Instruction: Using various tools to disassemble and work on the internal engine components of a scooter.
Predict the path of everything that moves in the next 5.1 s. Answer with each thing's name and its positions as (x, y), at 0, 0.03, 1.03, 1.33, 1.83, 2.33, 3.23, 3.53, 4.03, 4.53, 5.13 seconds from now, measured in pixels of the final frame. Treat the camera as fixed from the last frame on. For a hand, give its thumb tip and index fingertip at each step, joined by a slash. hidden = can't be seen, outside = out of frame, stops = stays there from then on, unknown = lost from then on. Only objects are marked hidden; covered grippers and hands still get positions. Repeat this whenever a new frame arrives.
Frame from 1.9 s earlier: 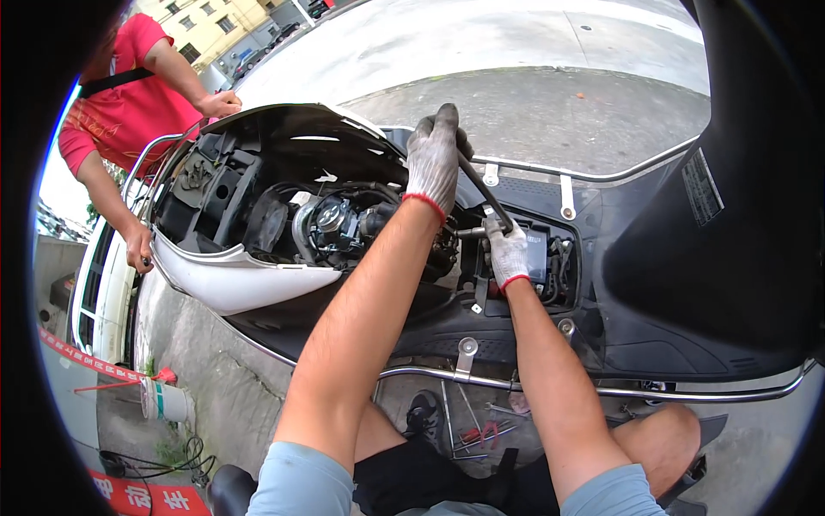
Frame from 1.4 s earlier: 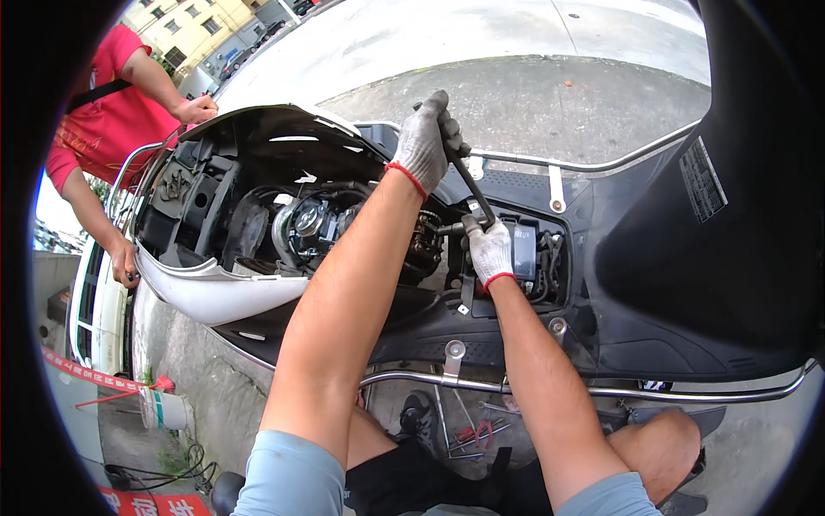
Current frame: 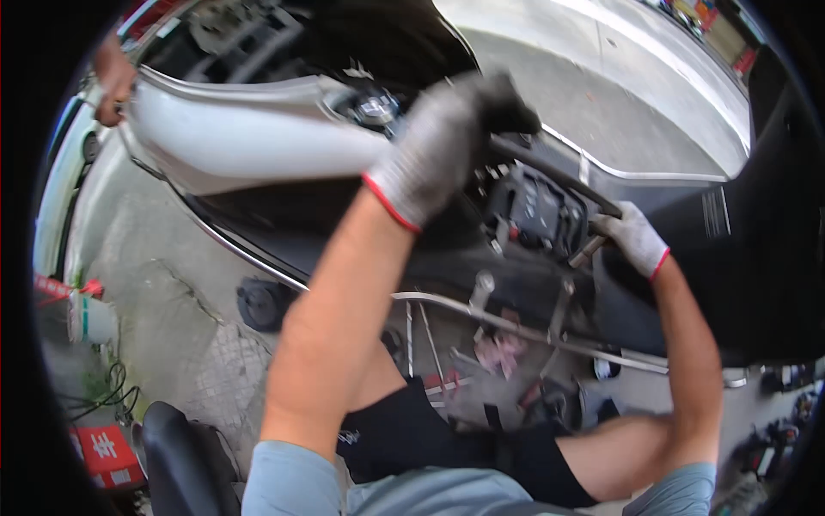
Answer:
long red-handled screwdriver: (536, 384) (536, 384) hidden hidden hidden (691, 334) outside outside (361, 8) stops
left hand: (504, 90)/(520, 113) (496, 80)/(515, 103) (530, 171)/(519, 176) (543, 260)/(532, 250) (551, 340)/(548, 333) (590, 347)/(586, 347) (391, 31)/(399, 29) (391, 45)/(399, 40) (387, 57)/(393, 53) (379, 77)/(381, 77) (385, 75)/(384, 75)
right hand: (595, 218)/(595, 230) (601, 235)/(601, 247) (531, 392)/(533, 390) (523, 393)/(526, 393) (520, 433)/(513, 436) (762, 252)/(754, 233) outside outside outside outside outside

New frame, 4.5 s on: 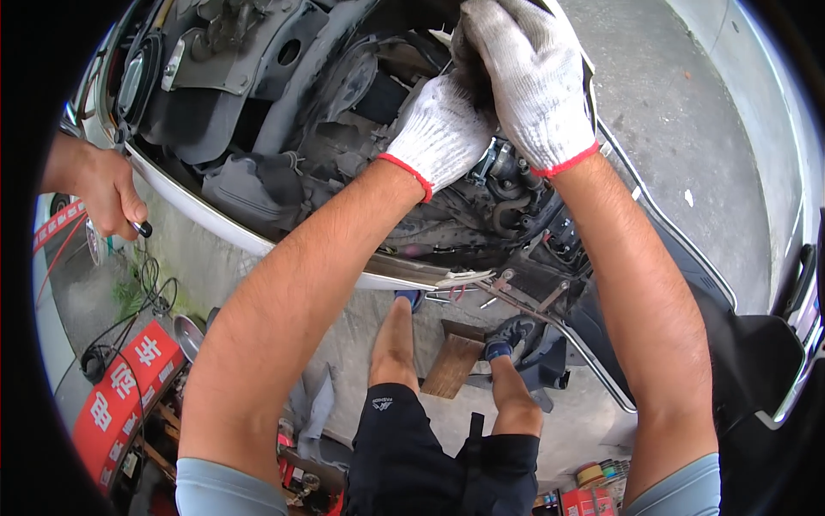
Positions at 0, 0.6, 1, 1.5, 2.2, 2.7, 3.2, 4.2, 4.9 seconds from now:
long red-handled screwdriver: (494, 75) (497, 73) (499, 72) (498, 33) hidden hidden hidden hidden hidden
left hand: (482, 115)/(483, 103) (491, 122)/(487, 110) (497, 127)/(489, 112) (498, 104)/(493, 86) (498, 104)/(487, 88) (496, 92)/(487, 73) (495, 94)/(490, 74) (502, 98)/(493, 67) (503, 107)/(499, 80)
right hand: (474, 7)/(464, 39) (481, 10)/(468, 44) (477, 9)/(469, 54) (475, 34)/(511, 35) (474, 67)/(512, 59) (478, 56)/(488, 46) (478, 49)/(494, 45) (481, 53)/(497, 51) (495, 60)/(510, 55)

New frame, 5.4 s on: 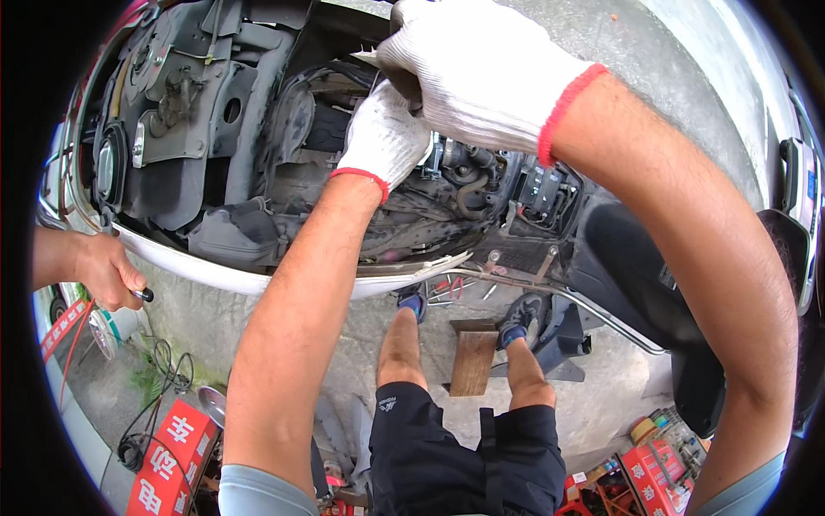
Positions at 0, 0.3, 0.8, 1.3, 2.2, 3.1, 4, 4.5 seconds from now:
long red-handled screwdriver: hidden hidden (603, 301) (580, 347) (560, 356) (549, 357) stops
left hand: (428, 107)/(422, 89) (422, 122)/(418, 108) (435, 127)/(428, 122) (430, 118)/(422, 117) (425, 114)/(417, 113) (423, 116)/(414, 113) (420, 114)/(411, 110) (417, 113)/(406, 109)
right hand: (415, 72)/(425, 65) (495, 87)/(496, 74) (635, 342)/(640, 342) (606, 382)/(609, 378) (586, 388)/(591, 385) (576, 389)/(579, 385) (571, 389)/(573, 382) (569, 388)/(572, 383)

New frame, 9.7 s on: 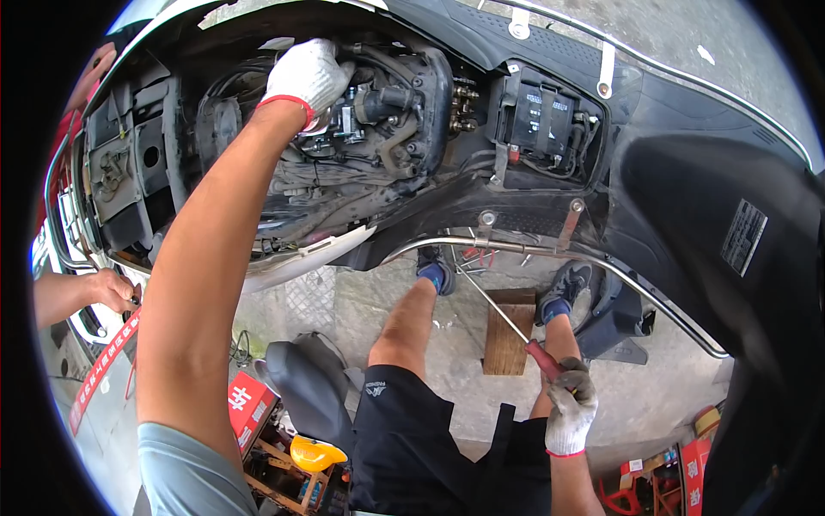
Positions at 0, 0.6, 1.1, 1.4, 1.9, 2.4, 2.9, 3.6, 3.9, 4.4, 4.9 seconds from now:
long red-handled screwdriver: (532, 346) (532, 343) (536, 349) (534, 349) (539, 348) (539, 350) (526, 411) (364, 433) (326, 432) (264, 425) (182, 390)
left hand: (349, 61)/(331, 60) (380, 296)/(376, 297) (354, 250)/(342, 241) (357, 252)/(349, 247) (354, 257)/(346, 255) (354, 264)/(349, 258) (367, 351)/(369, 344) (483, 451)/(487, 443) (462, 441)/(468, 432) (333, 450)/(342, 441) (308, 426)/(316, 421)
right hand: (555, 391)/(559, 384) (564, 387)/(568, 380) (565, 391)/(575, 382) (566, 388)/(571, 382) (567, 387)/(576, 381) (565, 378)/(571, 370) (547, 426)/(554, 415) (477, 401)/(474, 368) (420, 413)/(406, 380) (249, 428)/(247, 416) (170, 385)/(169, 383)

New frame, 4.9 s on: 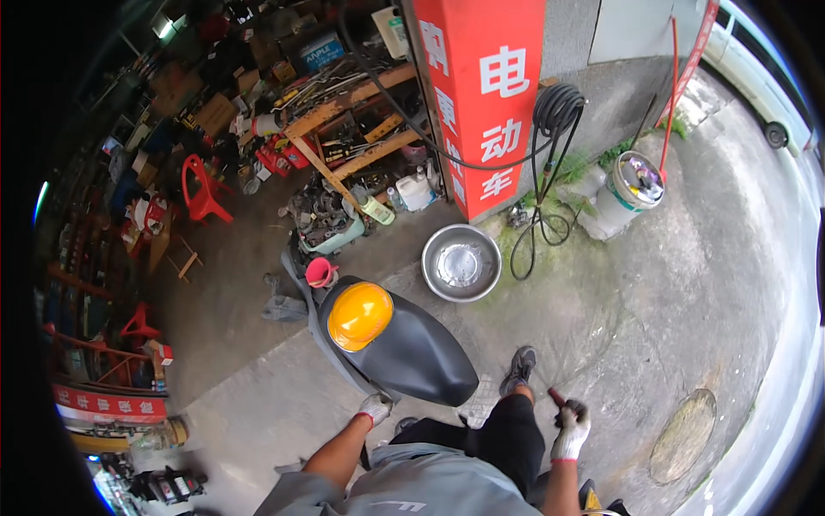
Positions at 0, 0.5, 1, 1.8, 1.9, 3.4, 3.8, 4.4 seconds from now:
long red-handled screwdriver: (553, 392) (596, 245) (504, 43) hidden hidden hidden hidden hidden
left hand: (393, 403)/(391, 402) (433, 397)/(432, 398) (401, 294)/(400, 294) (363, 149)/(362, 149) (364, 150)/(364, 150) (366, 161)/(364, 161) (353, 163)/(356, 159) (352, 163)/(353, 166)
right hand: (567, 410)/(572, 404) (614, 226)/(616, 221) (481, 17)/(489, 11) (472, 9)/(493, 1) (471, 9)/(492, 1) (471, 13)/(489, 11) stops

